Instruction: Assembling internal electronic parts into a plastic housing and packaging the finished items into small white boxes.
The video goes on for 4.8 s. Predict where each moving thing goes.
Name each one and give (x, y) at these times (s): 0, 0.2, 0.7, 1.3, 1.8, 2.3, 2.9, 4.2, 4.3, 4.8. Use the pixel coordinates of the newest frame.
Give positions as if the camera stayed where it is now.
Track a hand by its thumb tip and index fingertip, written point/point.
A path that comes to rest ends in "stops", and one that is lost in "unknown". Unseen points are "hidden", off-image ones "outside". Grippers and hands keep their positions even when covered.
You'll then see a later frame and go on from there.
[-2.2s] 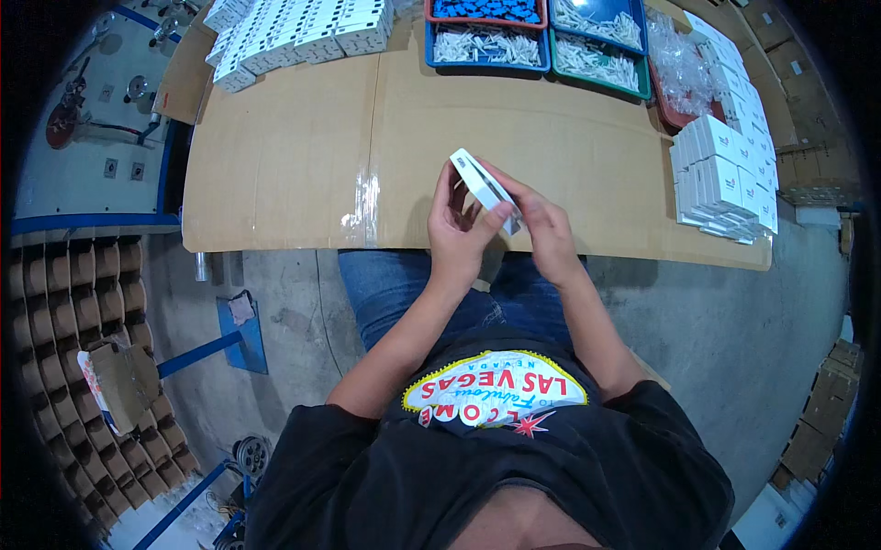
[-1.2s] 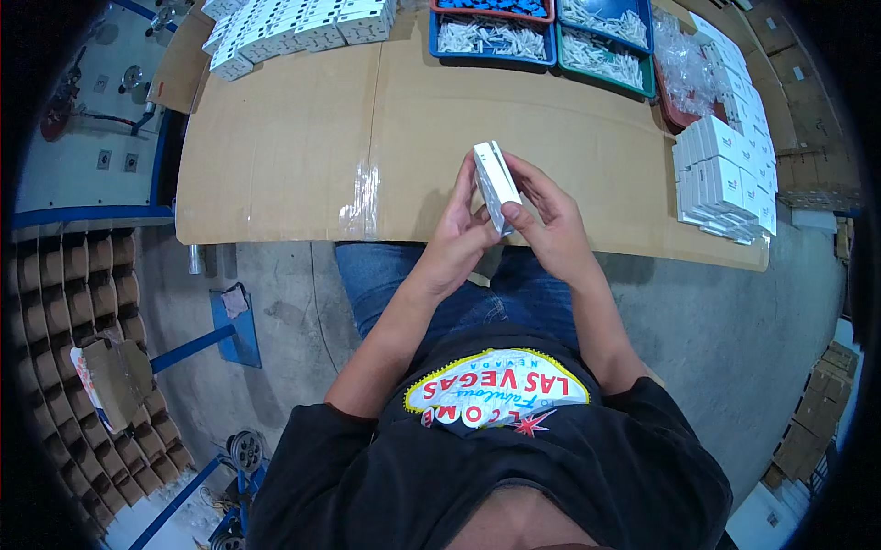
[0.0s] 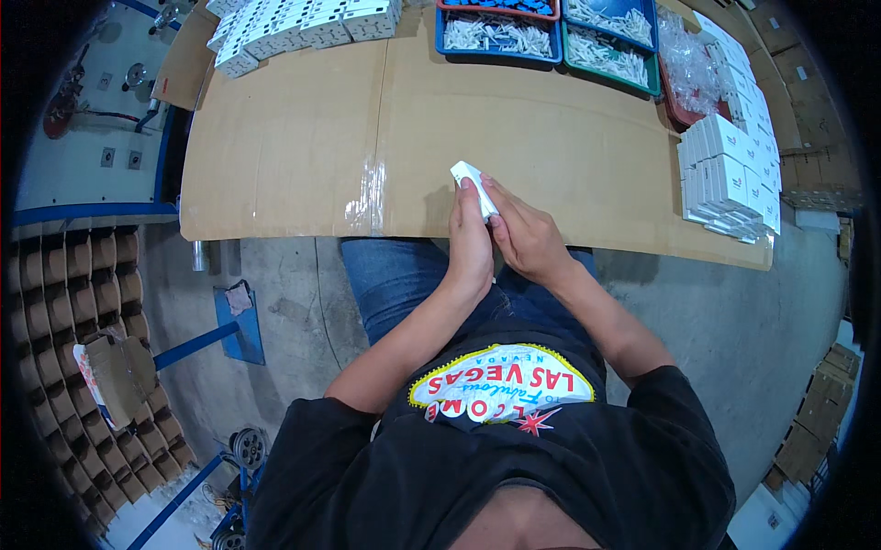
white plastic housing: (474, 190) (472, 190) (494, 189) (492, 193) (495, 194) (502, 189) (502, 193) (483, 212) (481, 215) (458, 187)
left hand: (458, 180)/(485, 177) (459, 182)/(483, 179) (462, 176)/(478, 149) (482, 178)/(513, 180) (477, 183)/(506, 181) (514, 204)/(468, 153) (525, 241)/(477, 158) (479, 236)/(474, 171) (477, 241)/(472, 173) (411, 161)/(447, 140)
right hand: (493, 216)/(487, 182) (495, 218)/(486, 182) (494, 204)/(505, 152) (492, 222)/(498, 165) (510, 218)/(502, 168) (516, 192)/(512, 150) (512, 212)/(506, 164) (495, 202)/(472, 193) (500, 203)/(470, 209) (497, 195)/(477, 184)

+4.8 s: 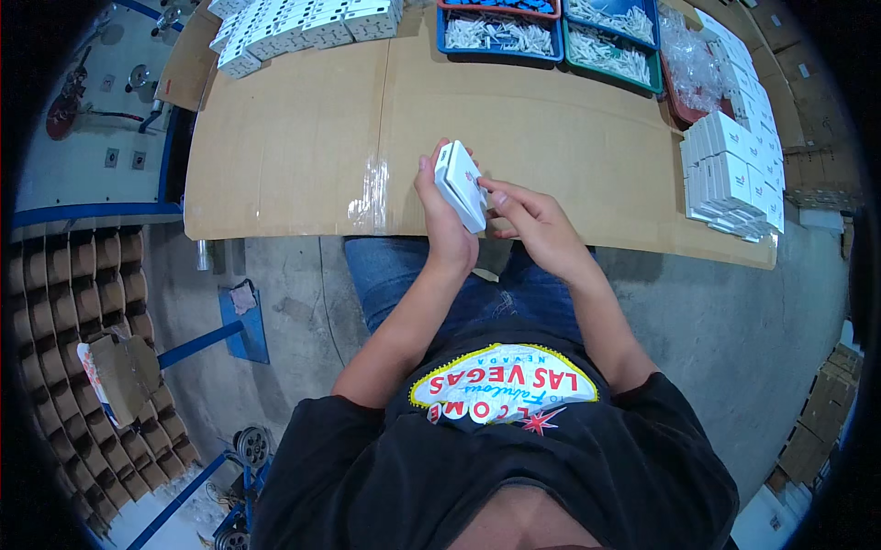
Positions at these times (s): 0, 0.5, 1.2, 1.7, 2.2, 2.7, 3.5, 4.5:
white plastic housing: (461, 186) (495, 194) (493, 200) (483, 184) (491, 190) (495, 186) (479, 186) (479, 191)
left hand: (414, 160)/(449, 139) (442, 163)/(502, 165) (461, 172)/(508, 178) (461, 164)/(506, 183) (446, 166)/(516, 182) (454, 167)/(514, 186) (465, 176)/(497, 181) (463, 183)/(497, 184)
right hand: (499, 194)/(480, 183) (489, 228)/(490, 174) (496, 217)/(498, 177) (529, 190)/(512, 171) (518, 215)/(506, 178) (518, 205)/(510, 176) (498, 215)/(495, 184) (501, 209)/(494, 183)

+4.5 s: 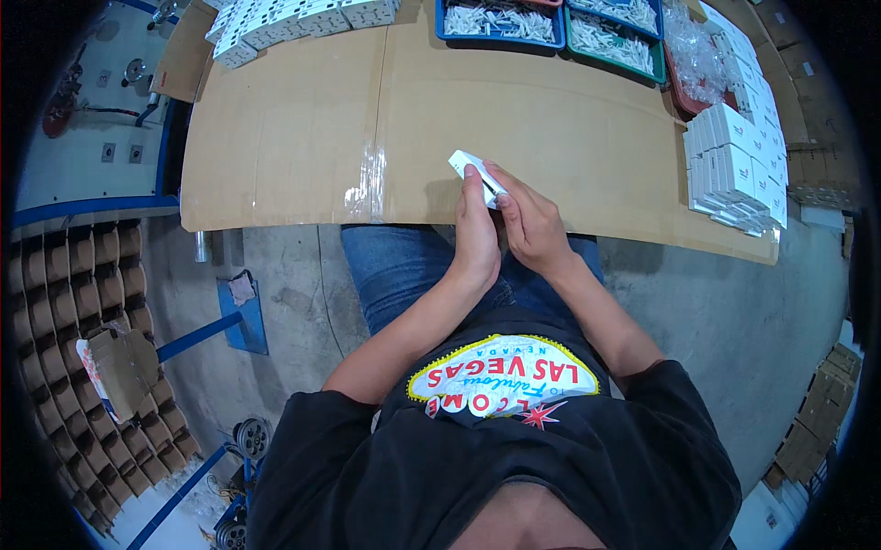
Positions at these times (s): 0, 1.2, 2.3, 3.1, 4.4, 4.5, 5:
white plastic housing: (478, 177) (512, 173) (485, 203) (486, 184) (456, 168) (469, 175) (481, 175)
left hand: (461, 169)/(497, 170) (534, 217)/(494, 149) (497, 239)/(477, 154) (503, 243)/(464, 131) (389, 153)/(443, 127) (405, 145)/(466, 140) (438, 144)/(492, 147)
right hand: (501, 196)/(494, 169) (535, 184)/(518, 147) (507, 187)/(469, 179) (480, 187)/(487, 148) (476, 202)/(478, 155) (477, 208)/(480, 159) (479, 214)/(484, 153)

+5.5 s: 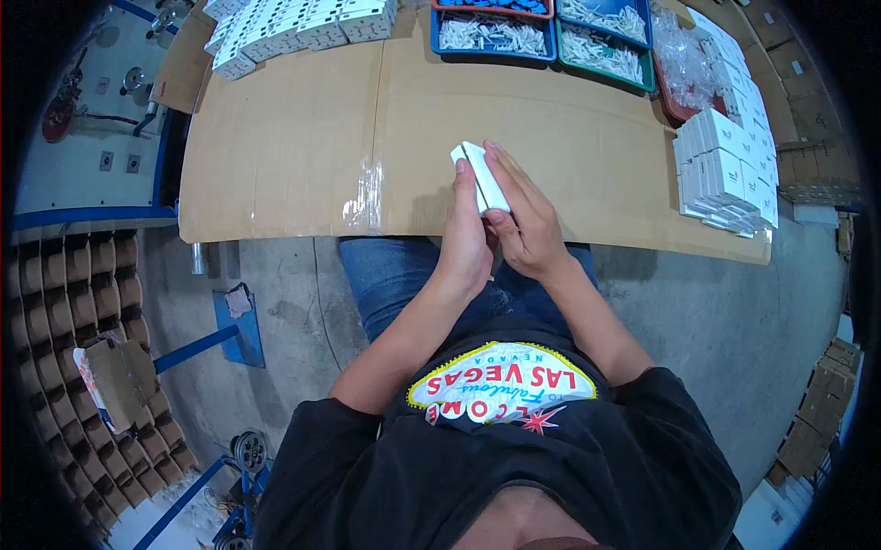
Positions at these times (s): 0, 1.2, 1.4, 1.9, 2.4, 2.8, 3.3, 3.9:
white plastic housing: (480, 179) (474, 179) (465, 178) (488, 187) (479, 190) (481, 190) (504, 178) (505, 178)
left hand: (457, 162)/(494, 158) (406, 157)/(485, 163) (433, 161)/(478, 158) (464, 167)/(502, 170) (460, 171)/(493, 171) (457, 167)/(495, 167) (523, 207)/(482, 144) (468, 167)/(488, 156)
right hand: (486, 207)/(491, 154) (495, 219)/(489, 168) (491, 225)/(488, 174) (495, 223)/(506, 185) (494, 215)/(495, 181) (509, 196)/(496, 173) (524, 177)/(511, 154) (501, 209)/(511, 148)

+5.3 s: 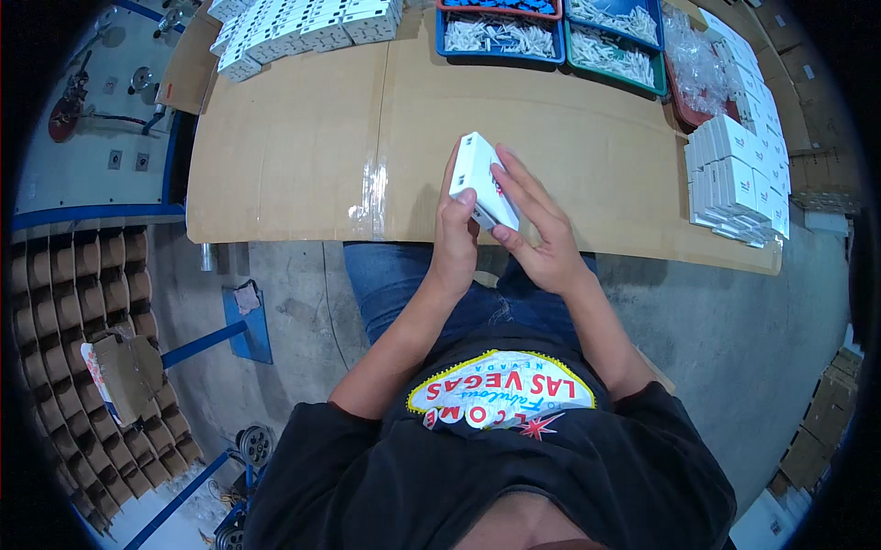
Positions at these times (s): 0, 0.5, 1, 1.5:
white plastic housing: (480, 183) (516, 201) (496, 180) (487, 186)
left hand: (477, 196)/(465, 145) (532, 244)/(507, 154) (490, 183)/(518, 191) (488, 189)/(507, 185)
right hand: (492, 232)/(492, 173) (528, 187)/(516, 159) (510, 212)/(510, 170) (513, 212)/(504, 173)

